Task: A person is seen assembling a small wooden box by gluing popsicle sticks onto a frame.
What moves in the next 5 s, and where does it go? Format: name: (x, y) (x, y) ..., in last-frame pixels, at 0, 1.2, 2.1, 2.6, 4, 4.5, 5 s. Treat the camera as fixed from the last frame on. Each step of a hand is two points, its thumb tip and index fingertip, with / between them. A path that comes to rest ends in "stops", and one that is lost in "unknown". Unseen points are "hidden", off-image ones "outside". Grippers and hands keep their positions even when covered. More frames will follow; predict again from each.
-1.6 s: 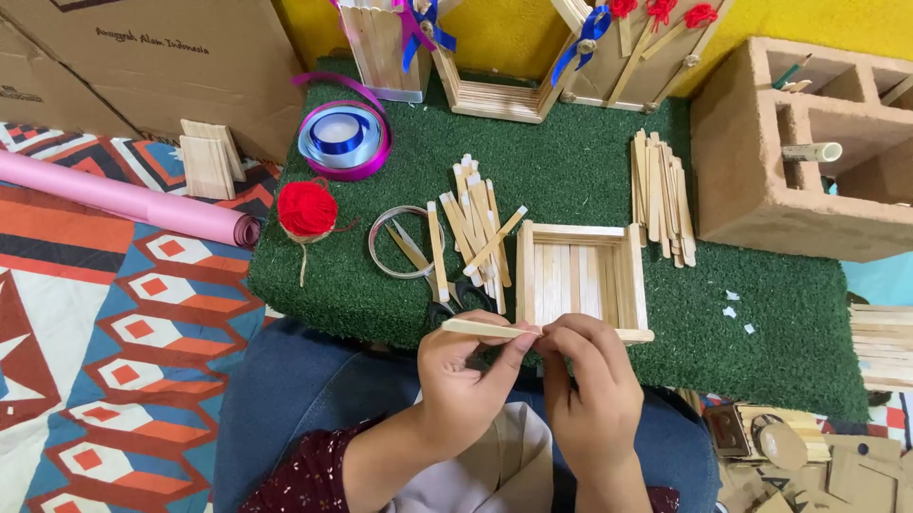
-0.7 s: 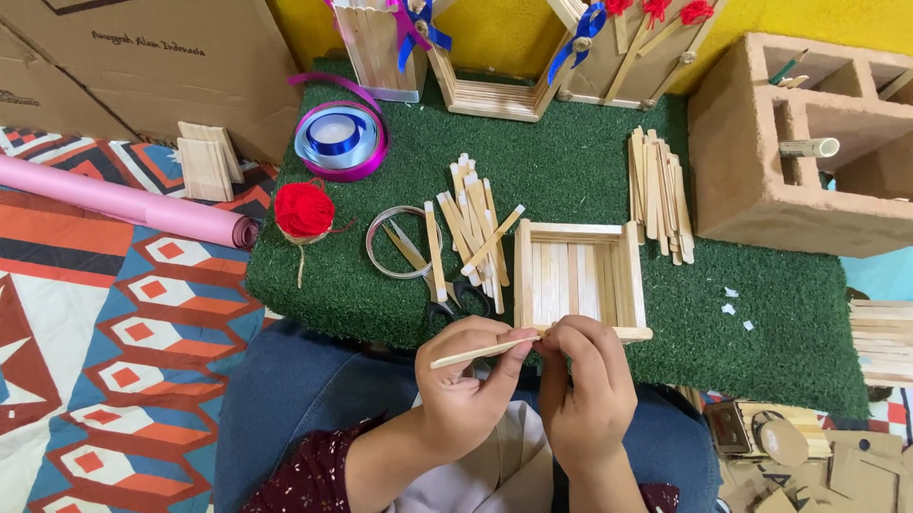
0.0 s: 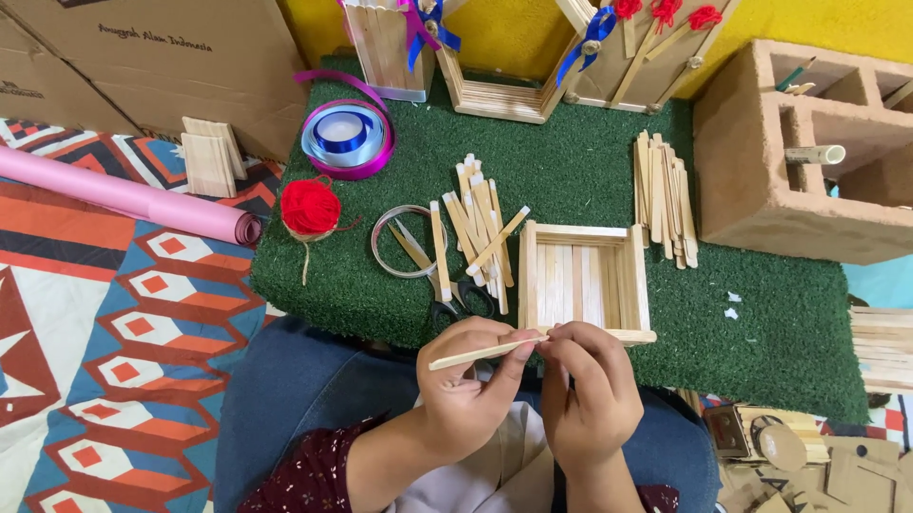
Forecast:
wooden popsicle stick: (488, 352) (484, 355) (483, 362) (482, 362) (516, 280) (579, 324) (606, 353)
left hand: (532, 348)/(532, 338) (532, 350)/(526, 342) (533, 355)/(527, 345) (531, 354)/(524, 349) (512, 305)/(517, 283) (525, 325)/(542, 307) (551, 349)/(576, 331)
right hand: (546, 347)/(551, 343) (548, 346)/(557, 344) (548, 347)/(559, 344) (549, 352)/(558, 343) (758, 333)/(753, 318) (751, 354)/(758, 338) (645, 383)/(653, 344)

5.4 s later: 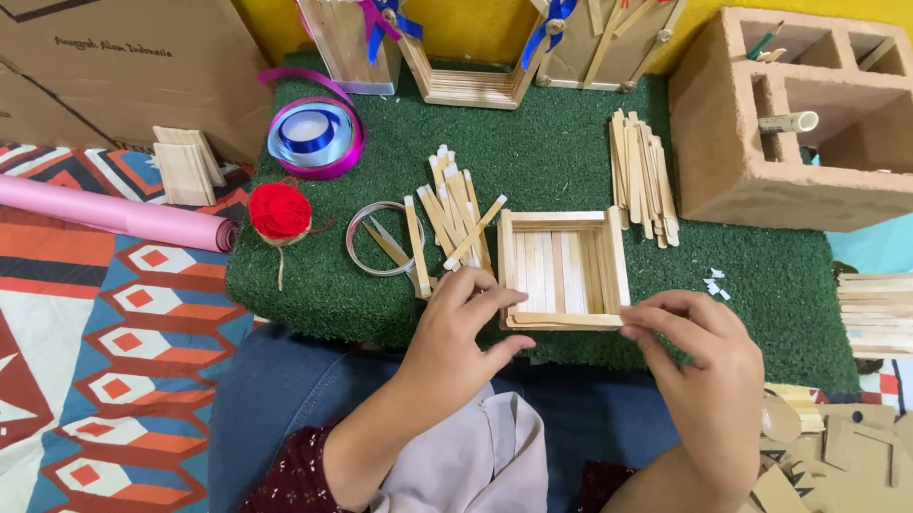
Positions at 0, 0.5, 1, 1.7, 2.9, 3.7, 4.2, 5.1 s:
wooden popsicle stick: (568, 319) (564, 322) (561, 318) (571, 297) (563, 292) (563, 290) (562, 291) (568, 325)
left hand: (527, 345)/(522, 300) (514, 336)/(520, 318) (510, 327)/(525, 306) (507, 304)/(506, 276) (498, 300)/(504, 287) (501, 305)/(504, 287) (502, 307)/(502, 289) (511, 336)/(515, 318)
right hand: (630, 334)/(628, 311) (615, 335)/(617, 309) (611, 332)/(607, 310) (625, 322)/(634, 291) (630, 307)/(642, 286) (630, 306)/(640, 286) (629, 309)/(641, 289) (631, 335)/(628, 317)

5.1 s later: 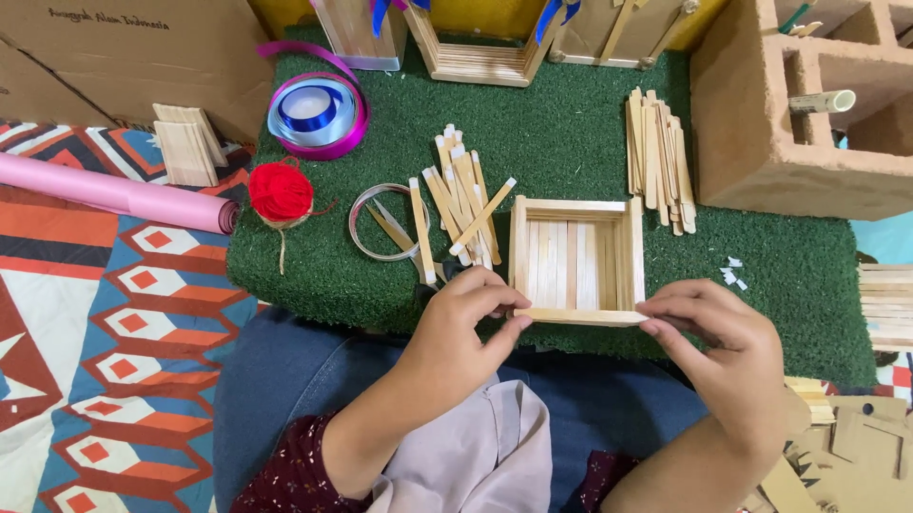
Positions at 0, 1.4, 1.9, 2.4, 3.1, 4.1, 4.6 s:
wooden popsicle stick: (484, 217) hidden (495, 211) (464, 233) (498, 330) (517, 332) (518, 331)
left hand: (521, 326)/(525, 308) (449, 256)/(456, 221) (466, 253)/(468, 233) (423, 262)/(426, 244) (515, 343)/(515, 329) (516, 355)/(524, 326) (516, 356)/(520, 327)
right hand: (646, 327)/(644, 309) (628, 324)/(626, 297) (649, 309)/(656, 287) (616, 323)/(620, 306) (532, 344)/(542, 331) (527, 345)/(532, 332) (531, 346)/(532, 329)

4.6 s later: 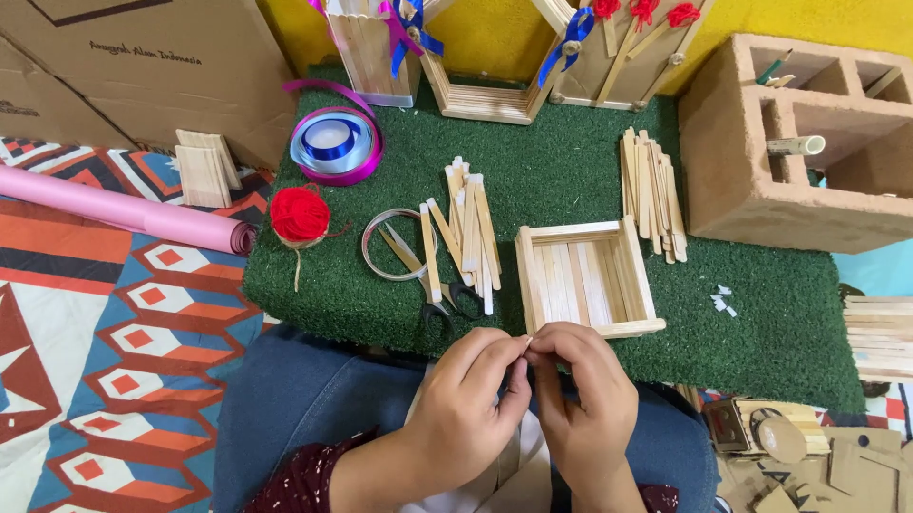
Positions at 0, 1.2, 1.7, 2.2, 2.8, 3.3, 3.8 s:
popsicle stick box: (586, 279) (586, 279) (586, 279) (586, 279) (586, 279) (603, 288) (583, 293)
wooden popsicle stick: (522, 346) (517, 343) (520, 343) (517, 340) (462, 318) (448, 346) (453, 345)
left hand: (520, 371)/(525, 342) (514, 366)/(523, 341) (515, 366)/(523, 338) (514, 367)/(520, 340) (460, 331)/(461, 302) (459, 328)/(460, 302) (464, 332)/(465, 308)
right hand: (533, 362)/(535, 345) (527, 354)/(529, 339) (528, 355)/(530, 343) (526, 351)/(529, 339) (526, 343)/(563, 307) (645, 335)/(654, 310) (585, 366)/(583, 333)

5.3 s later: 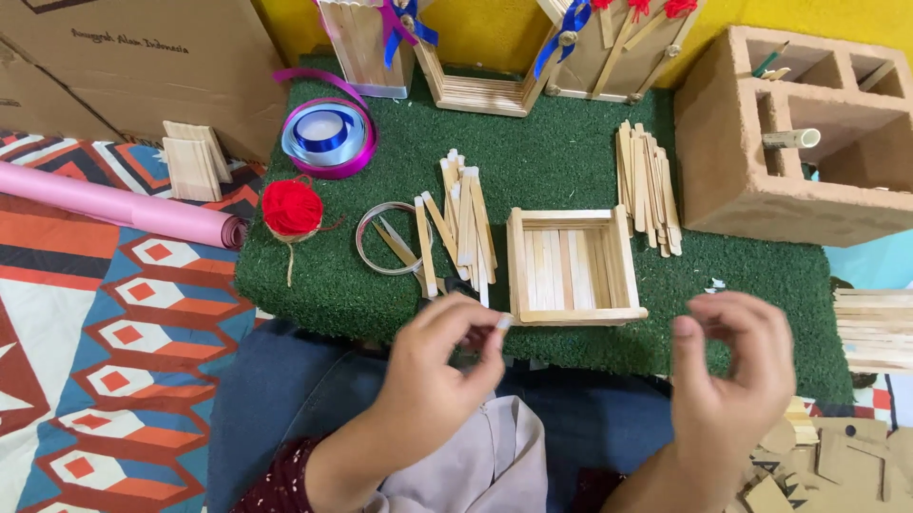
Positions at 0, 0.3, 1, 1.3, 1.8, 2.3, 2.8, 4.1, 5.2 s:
wooden popsicle stick: (492, 331) (520, 351) (523, 346) (524, 345) (527, 346) (525, 344) (524, 342) (523, 351) (497, 341)
left hand: (497, 345)/(504, 326) (522, 367)/(527, 350) (519, 375)/(524, 350) (521, 377)/(526, 350) (523, 376)/(526, 350) (519, 375)/(522, 349) (518, 374)/(521, 351) (523, 376)/(528, 348) (540, 372)/(540, 349)
right hand: (677, 313)/(695, 309) (546, 360)/(555, 340) (534, 359)/(534, 340) (535, 359)/(531, 340) (539, 357)/(544, 349) (534, 355)/(539, 346) (535, 353)/(537, 344) (537, 360)/(538, 351) (540, 368)/(542, 363)

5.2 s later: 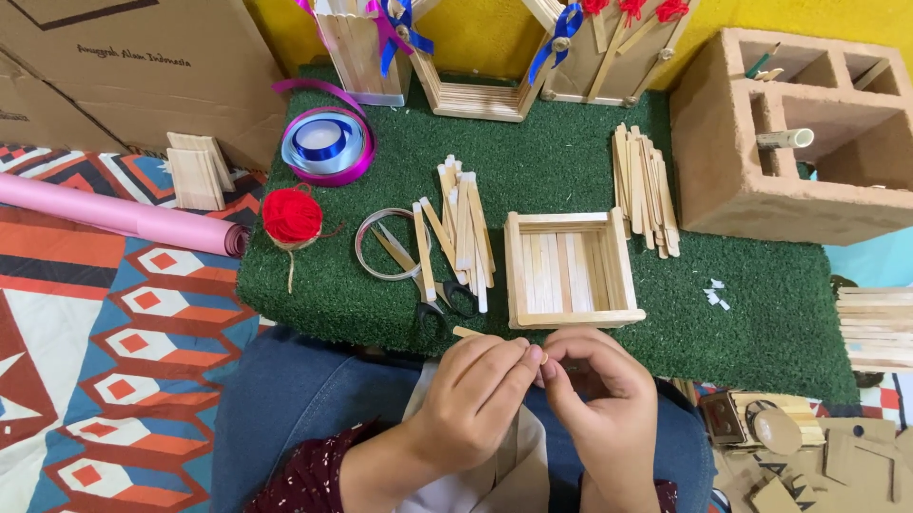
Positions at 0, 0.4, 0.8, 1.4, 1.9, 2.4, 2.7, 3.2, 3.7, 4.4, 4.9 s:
wooden popsicle stick: (496, 343) (492, 338) (499, 342) (497, 313) (503, 326) (509, 339) (575, 321) (578, 317) (581, 318) (576, 318) (572, 314)
left hand: (538, 373)/(539, 350) (537, 373)/(540, 356) (543, 368)/(546, 362) (499, 329)/(505, 306) (487, 322)/(513, 292) (552, 369)/(571, 326) (536, 346)/(530, 285) (517, 333)/(527, 311) (516, 330)/(525, 315) (514, 331)/(523, 316) (528, 340)/(534, 302)
right hand: (540, 369)/(542, 365) (537, 375)/(539, 371) (547, 380)/(543, 372) (729, 312)/(729, 309) (739, 307)/(751, 300) (583, 366)/(585, 333) (642, 335)/(645, 314) (645, 325)/(646, 306) (644, 327)/(647, 304) (640, 324)/(637, 311) (601, 333)/(606, 298)

